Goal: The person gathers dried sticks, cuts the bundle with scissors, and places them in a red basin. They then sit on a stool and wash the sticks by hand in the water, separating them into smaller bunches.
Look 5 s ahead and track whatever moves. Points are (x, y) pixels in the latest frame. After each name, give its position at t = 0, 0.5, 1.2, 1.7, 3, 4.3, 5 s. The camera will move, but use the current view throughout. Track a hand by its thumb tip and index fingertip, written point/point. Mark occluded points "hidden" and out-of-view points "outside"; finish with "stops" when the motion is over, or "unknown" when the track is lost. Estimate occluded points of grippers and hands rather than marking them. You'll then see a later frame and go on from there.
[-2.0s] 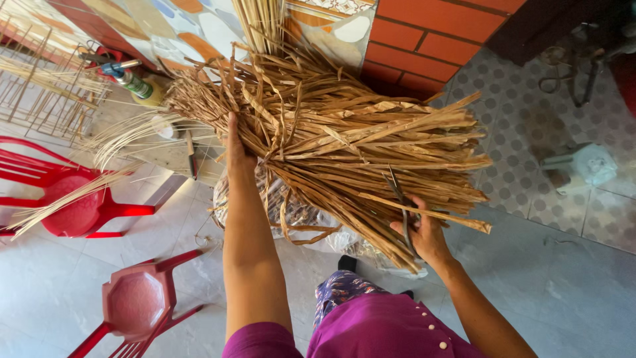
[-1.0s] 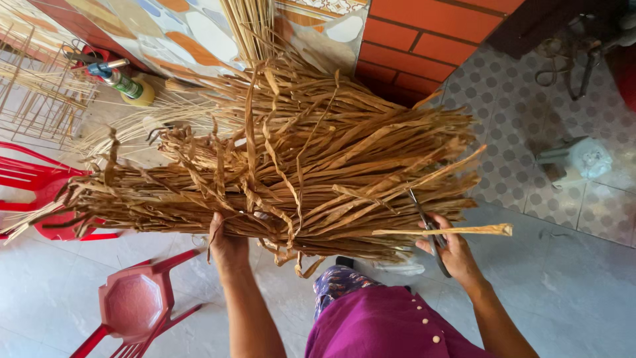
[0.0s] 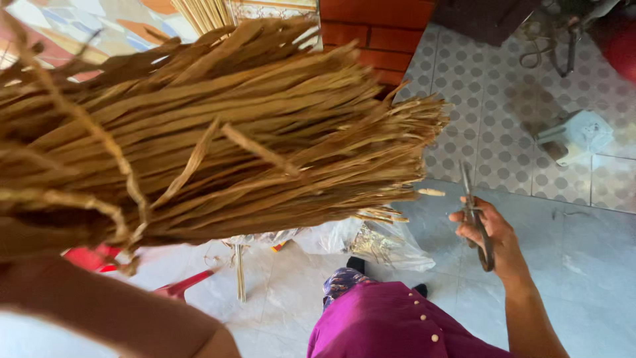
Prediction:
metal scissors: (475, 219) (392, 156) (348, 142) (338, 111) (580, 120) outside outside
large bundle of dried stalks: (190, 242) (115, 319) (268, 210) (279, 202) (295, 182) hidden hidden
small tied bundle of dried stalks: (282, 99) (282, 99) (282, 99) (279, 105) (516, 99) outside outside
right hand: (463, 228)/(465, 201) (385, 176)/(390, 146) (333, 155)/(333, 126) (328, 126)/(333, 90) (529, 125)/(574, 69) outside outside

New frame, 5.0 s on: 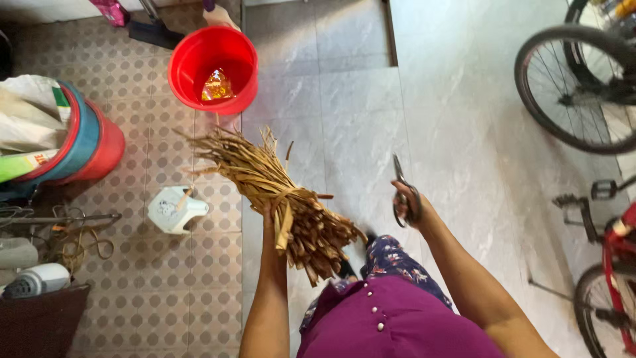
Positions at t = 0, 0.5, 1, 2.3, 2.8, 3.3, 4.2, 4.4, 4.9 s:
metal scissors: (402, 194) (392, 113) (342, 50) (272, 48) (260, 60) (278, 59) (353, 28) (359, 26) (343, 37)
small tied bundle of dried stalks: (278, 204) (263, 118) (228, 62) (190, 56) (182, 86) (199, 87) (263, 39) (269, 33) (280, 29)
red plastic basin: (213, 72) (213, 72) (213, 72) (213, 72) (213, 79) (228, 75) (307, 33) (313, 23) (314, 25)
left hand: (266, 199)/(289, 200) (241, 113)/(265, 105) (207, 50)/(231, 50) (200, 59)/(212, 63) (192, 89)/(195, 92) (211, 97)/(219, 100) (277, 42)/(280, 46) (285, 38)/(288, 42) (308, 32)/(307, 38)
right hand: (398, 185)/(393, 184) (387, 105)/(382, 112) (332, 42)/(332, 52) (264, 47)/(271, 53) (253, 62)/(258, 60) (271, 60)/(276, 61) (347, 28)/(351, 28) (353, 25)/(357, 25) (337, 35)/(341, 38)

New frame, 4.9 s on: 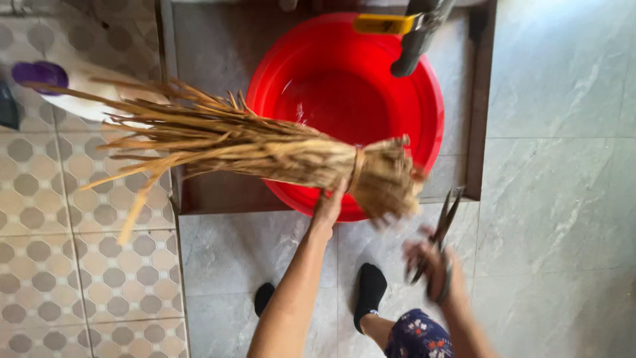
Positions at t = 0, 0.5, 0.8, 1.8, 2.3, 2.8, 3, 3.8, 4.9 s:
metal scissors: (437, 249) (394, 290) (397, 301) (392, 288) (388, 283) (386, 175) (406, 168) (402, 221) outside
small tied bundle of dried stalks: (273, 151) (288, 104) stops
yellow tap lever: (383, 24) (400, 20) (392, 40) (396, 15) (375, 29) stops
left hand: (343, 182)/(335, 182) (424, 23)/outside (422, 33)/(401, 50) (402, 21)/(390, 1) outside outside (273, 96)/(265, 74) (329, 214)/(324, 212) (369, 160)/(346, 142)
right hand: (424, 242)/(423, 227) (383, 284)/(382, 275) (386, 294)/(383, 287) (384, 282)/(379, 275) (381, 277)/(376, 269) (377, 180)/(386, 167) (396, 174)/(403, 161) (392, 214)/(403, 209) outside/(480, 349)

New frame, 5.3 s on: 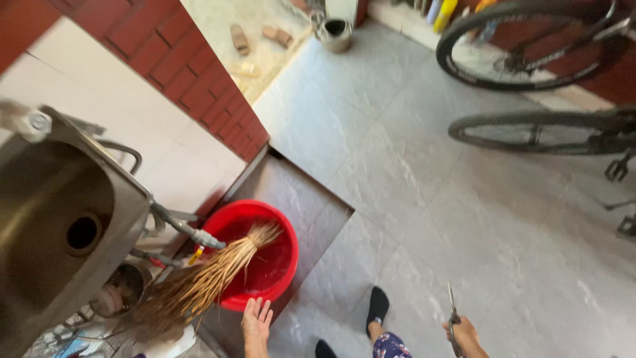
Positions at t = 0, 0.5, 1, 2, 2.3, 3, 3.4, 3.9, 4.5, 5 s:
metal scissors: (454, 320) (466, 214) (454, 133) outside outside outside outside outside outside outside
left hand: (251, 294)/(251, 291) (258, 246)/(259, 242) (250, 163)/(251, 166) (245, 66)/(245, 78) (225, 16)/(225, 28) outside outside outside outside outside
right hand: (436, 316)/(444, 316) (449, 211)/(456, 205) (436, 133)/(444, 130) outside outside outside outside outside outside outside

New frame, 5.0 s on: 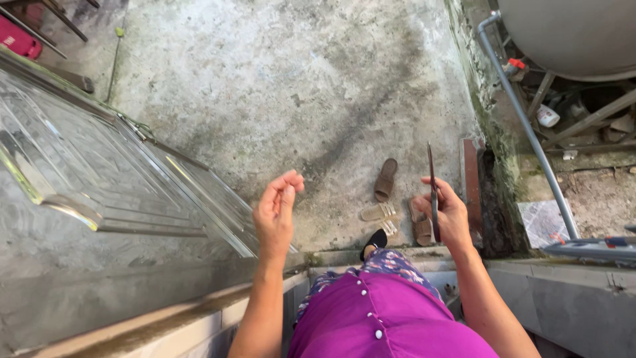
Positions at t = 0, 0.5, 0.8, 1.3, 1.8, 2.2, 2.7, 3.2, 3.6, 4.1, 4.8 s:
metal scissors: (433, 195) (461, 170) (479, 132) (523, 118) (549, 115) (555, 122) (556, 115) (594, 126) (576, 153) (553, 241) outside
left hand: (292, 189)/(294, 175) (353, 163)/(360, 156) (380, 126)/(387, 120) (417, 93)/(423, 90) (464, 70)/(470, 68) (469, 66)/(476, 64) (481, 55)/(489, 54) (574, 26)/(583, 31) (601, 75)/(605, 86) (600, 174)/(597, 190) outside
right hand: (417, 202)/(424, 181) (443, 178)/(450, 156) (461, 138)/(467, 117) (502, 125)/(511, 107) (528, 115)/(540, 99) (536, 123)/(548, 107) (540, 113)/(555, 100) (579, 115)/(604, 117) (562, 139)/(591, 154) (552, 220)/(574, 242) outside

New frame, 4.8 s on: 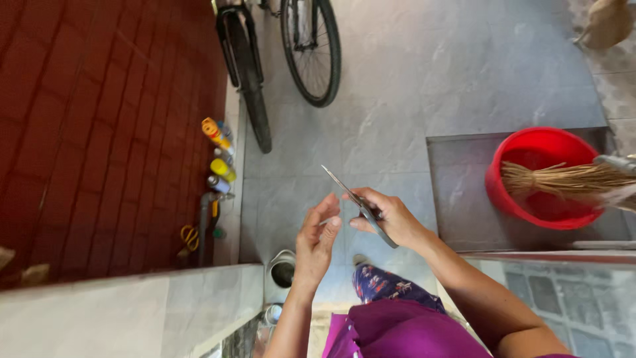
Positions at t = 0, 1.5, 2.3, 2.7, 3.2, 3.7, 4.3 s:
metal scissors: (363, 207) (565, 8) outside outside outside hidden hidden
left hand: (337, 222)/(332, 200) outside outside outside outside outside (627, 38)/(625, 36)
right hand: (351, 228)/(347, 199) (546, 6)/outside outside outside outside (563, 1)/(556, 8) (588, 98)/(588, 108)

